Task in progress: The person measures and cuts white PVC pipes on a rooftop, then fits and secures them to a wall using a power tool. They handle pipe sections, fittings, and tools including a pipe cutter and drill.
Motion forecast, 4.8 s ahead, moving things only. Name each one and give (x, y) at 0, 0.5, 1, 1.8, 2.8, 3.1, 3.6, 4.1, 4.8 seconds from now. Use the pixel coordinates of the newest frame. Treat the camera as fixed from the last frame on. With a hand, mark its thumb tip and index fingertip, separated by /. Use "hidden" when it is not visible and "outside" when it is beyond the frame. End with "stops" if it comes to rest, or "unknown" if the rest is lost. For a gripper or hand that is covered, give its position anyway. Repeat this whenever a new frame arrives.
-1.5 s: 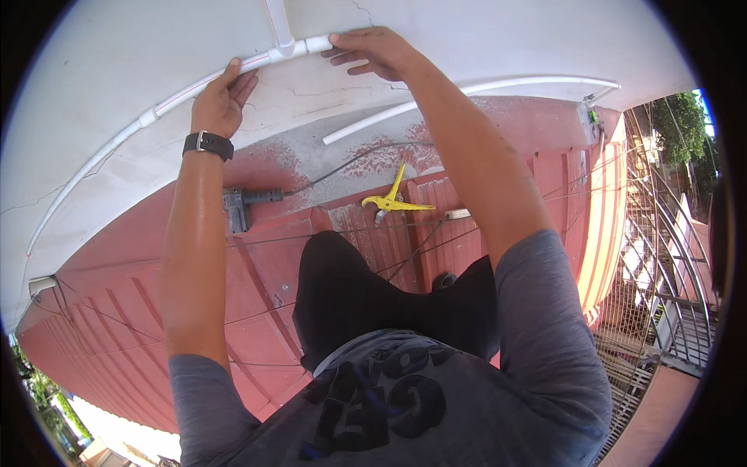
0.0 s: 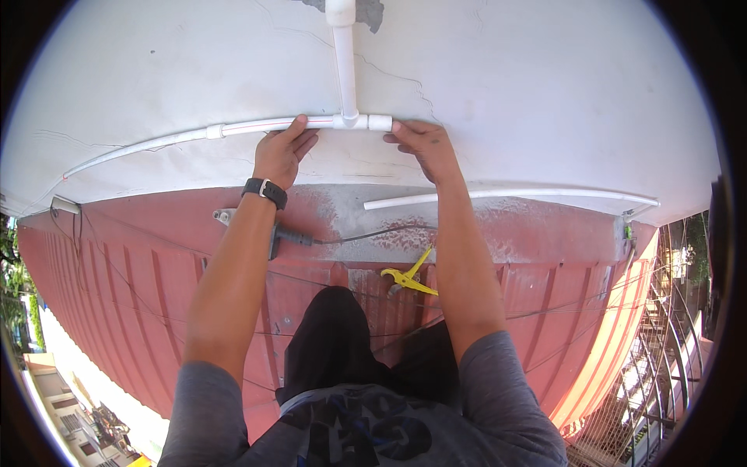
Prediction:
gray pipe fusion welder: (275, 237) (275, 237) (275, 237) (275, 237) (275, 237) (275, 237) (262, 229) (265, 234) (375, 253)
long white plastic pipe: (511, 193) (511, 193) (511, 193) (511, 193) (511, 193) (511, 193) (516, 189) (524, 172) (535, 157)
left hand: (301, 116)/(303, 120) (302, 115)/(303, 122) (287, 116)/(293, 120) (299, 116)/(302, 118) (303, 115)/(305, 119) (290, 163)/(292, 171) (291, 219)/(292, 239) (309, 241)/(302, 239) (391, 287)/(389, 294)
right hand: (393, 125)/(391, 130) (392, 124)/(391, 129) (382, 125)/(381, 133) (388, 126)/(387, 132) (393, 125)/(391, 131) (407, 143)/(407, 144) (432, 204)/(432, 197) (454, 178)/(457, 163) (476, 157)/(488, 144)

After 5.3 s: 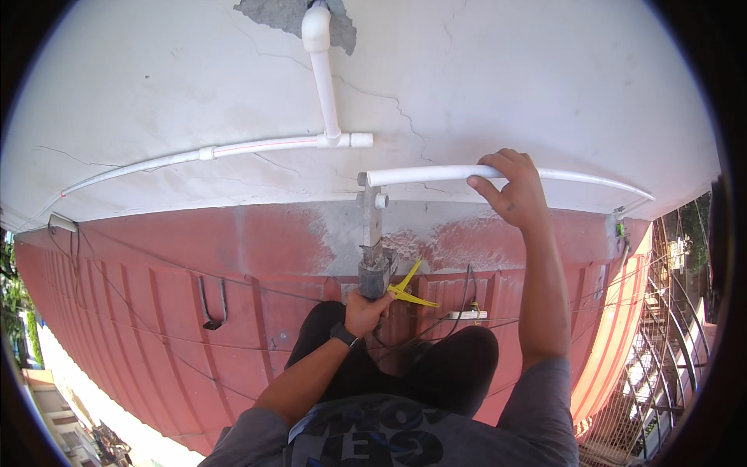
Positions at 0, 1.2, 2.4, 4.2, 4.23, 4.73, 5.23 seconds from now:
gray pipe fusion welder: (373, 256) (327, 255) (387, 243) (388, 238) stops
long white plastic pipe: (523, 173) (532, 177) (537, 160) (535, 160) stops
left hand: (390, 294)/(388, 300) (351, 323)/(366, 299) (402, 270)/(394, 258) (399, 263)/(390, 258) (398, 262)/(389, 258) (390, 258)/(381, 258) (392, 257)/(384, 257)
right hand: (471, 179)/(484, 167) (474, 186)/(489, 173) (487, 162)/(501, 155) (476, 156)/(495, 151) (475, 156)/(495, 149) (471, 154)/(493, 144) (465, 154)/(490, 144)

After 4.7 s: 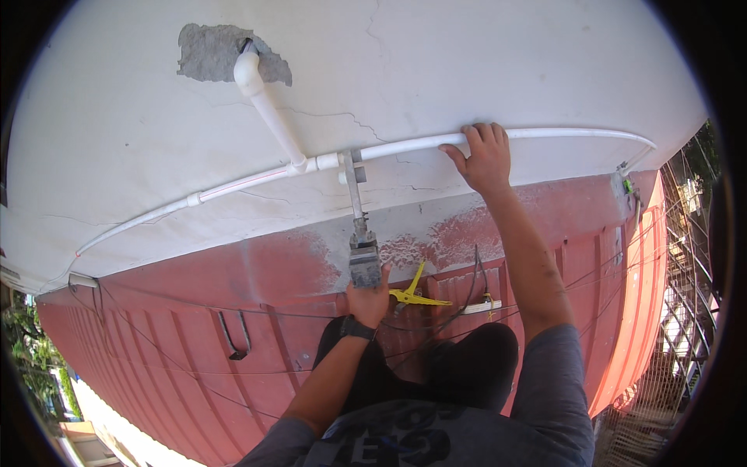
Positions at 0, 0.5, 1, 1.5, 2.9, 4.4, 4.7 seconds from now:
left hand: (388, 266)/(380, 267) (390, 265)/(384, 265) (384, 264)/(378, 267) (381, 265)/(372, 261) (383, 266)/(377, 263) (373, 267)/(361, 260) (372, 268)/(360, 259)
right hand: (446, 146)/(467, 131) (441, 147)/(463, 131) (439, 149)/(462, 133) (437, 149)/(461, 130) (503, 128)/(491, 132) (495, 129)/(485, 137) (497, 129)/(486, 136)

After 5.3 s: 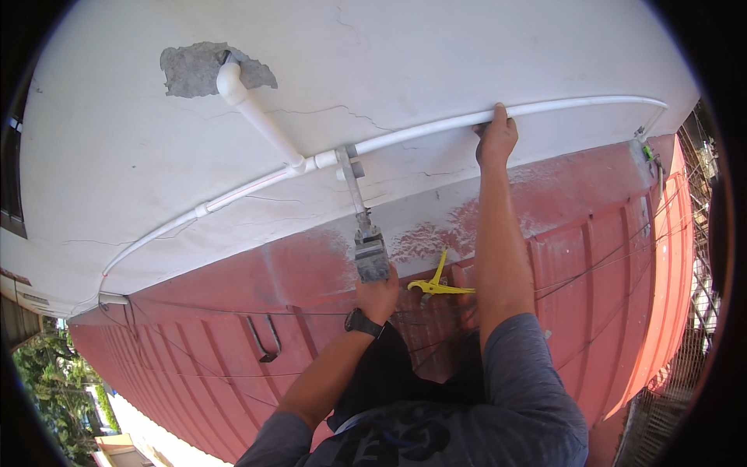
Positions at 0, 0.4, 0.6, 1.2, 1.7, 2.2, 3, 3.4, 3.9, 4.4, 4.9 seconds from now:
left hand: (391, 270)/(388, 262) (393, 277)/(384, 292) (396, 279)/(383, 294) (397, 283)/(383, 290) (396, 283)/(382, 290) (397, 282)/(383, 288) (395, 282)/(382, 291) (395, 282)/(382, 290) (394, 282)/(381, 290) (398, 283)/(386, 296) (401, 277)/(384, 289)

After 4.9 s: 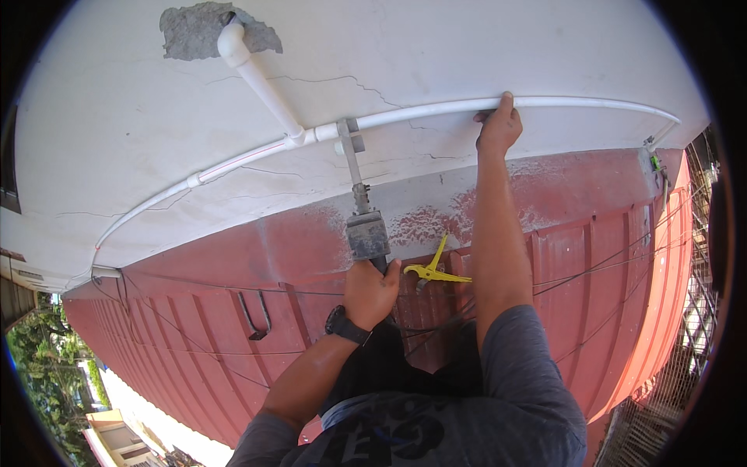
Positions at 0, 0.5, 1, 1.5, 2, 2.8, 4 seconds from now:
gray pipe fusion welder: (364, 218) (367, 219) (374, 218) (375, 217) (375, 217) (403, 212) (282, 247)
long white plastic pipe: (518, 102) (519, 102) (530, 94) (531, 91) (554, 62) (552, 60) (521, 96)
left hand: (397, 262)/(379, 272) (401, 257)/(382, 271) (406, 253)/(395, 266) (409, 253)/(398, 263) (410, 253)/(399, 272) (423, 263)/(403, 259) (315, 241)/(304, 262)
right hand: (508, 94)/(493, 107) (508, 94)/(492, 107) (521, 86)/(502, 98) (524, 81)/(505, 93) (553, 55)/(531, 66) (552, 51)/(534, 61) (530, 86)/(516, 93)

